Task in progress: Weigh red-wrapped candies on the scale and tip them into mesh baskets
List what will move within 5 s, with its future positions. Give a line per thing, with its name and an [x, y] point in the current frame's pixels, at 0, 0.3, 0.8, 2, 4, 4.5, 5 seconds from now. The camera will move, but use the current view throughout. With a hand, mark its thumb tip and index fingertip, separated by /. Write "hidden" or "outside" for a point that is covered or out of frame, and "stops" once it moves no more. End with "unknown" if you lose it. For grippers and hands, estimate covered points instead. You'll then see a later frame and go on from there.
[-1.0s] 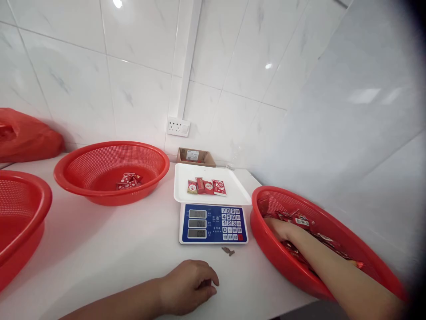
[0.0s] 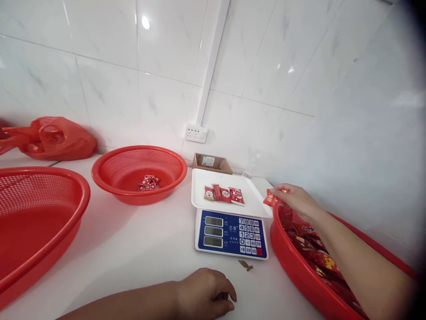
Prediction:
small orange-red candy: [270, 198] [253, 199] stops
small orange-red candy: [284, 189] [259, 184] [237, 189] [231, 206] stops
left hand: [232, 310]/[238, 304] [232, 313]/[239, 307] [232, 314]/[238, 306] [209, 312]/[222, 310] unknown
right hand: [268, 190]/[272, 194] [249, 186]/[247, 185] [228, 190]/[224, 184] [177, 270]/[170, 273] [187, 268]/[176, 265] stops

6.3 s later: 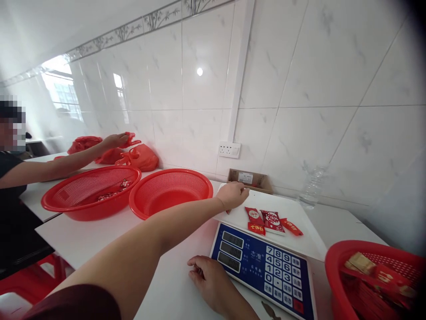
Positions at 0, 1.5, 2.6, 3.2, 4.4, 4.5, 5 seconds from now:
small orange-red candy: [292, 228] [292, 228] [292, 228] [307, 235] hidden hidden [189, 215]
left hand: [248, 189]/[242, 195] [295, 240]/[284, 211] [205, 188]/[200, 186] [324, 251]/[308, 226] [196, 201]/[197, 192] [200, 220]/[203, 212] outside
right hand: [193, 273]/[185, 266] [193, 274]/[186, 265] [192, 274]/[186, 266] [192, 276]/[186, 266] [192, 274]/[186, 262] [192, 274]/[187, 265] [294, 301]/[287, 297]

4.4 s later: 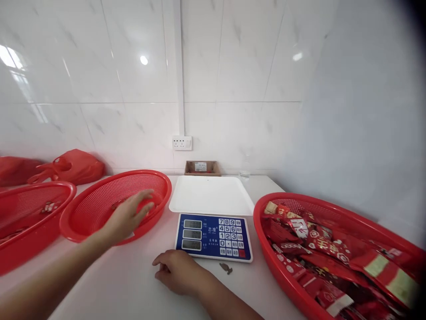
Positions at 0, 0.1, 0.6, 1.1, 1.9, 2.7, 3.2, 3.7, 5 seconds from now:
left hand: [150, 202]/[151, 193] [155, 220]/[158, 211] [197, 297]/[205, 295] [196, 290]/[204, 289] [195, 293]/[205, 290] [193, 288]/[201, 289] stops
right hand: [157, 276]/[150, 267] [157, 275]/[151, 269] [231, 254]/[228, 253] unknown

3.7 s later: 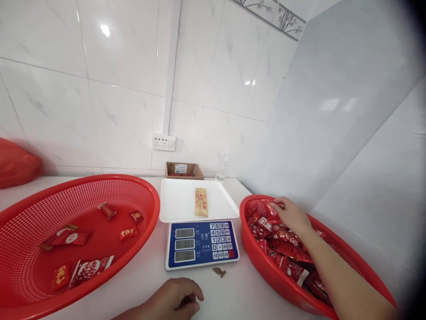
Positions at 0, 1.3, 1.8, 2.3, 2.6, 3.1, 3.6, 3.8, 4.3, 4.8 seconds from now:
red, yellow and white packet: hidden [265, 217] [260, 216] [262, 215] [261, 216] [272, 211] [267, 216] [264, 218] [266, 215] [272, 214]
right hand: [273, 203]/[273, 203] [269, 221]/[265, 204] [265, 223]/[259, 204] [267, 211]/[266, 207] [264, 210]/[264, 209] [277, 204]/[278, 200] unknown

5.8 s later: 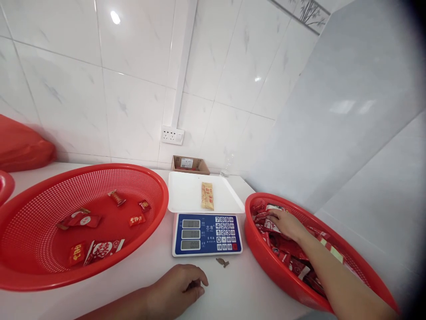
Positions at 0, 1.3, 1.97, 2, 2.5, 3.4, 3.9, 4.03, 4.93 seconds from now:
red candy packet with white print: hidden hidden hidden hidden [268, 208] [230, 198] [213, 194] stops

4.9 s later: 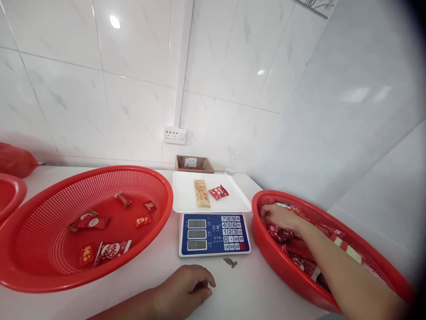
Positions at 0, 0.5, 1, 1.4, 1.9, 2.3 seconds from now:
small orange-red candy: hidden hidden hidden [267, 199] [230, 201] [221, 205]
red packet with white flower pattern: [274, 230] [274, 230] [281, 226] [277, 215] [246, 212] [238, 194]
right hand: [267, 220]/[264, 221] [265, 219]/[269, 222] [270, 212]/[270, 215] [273, 201]/[273, 203] [233, 200]/[234, 202] [236, 184]/[235, 187]

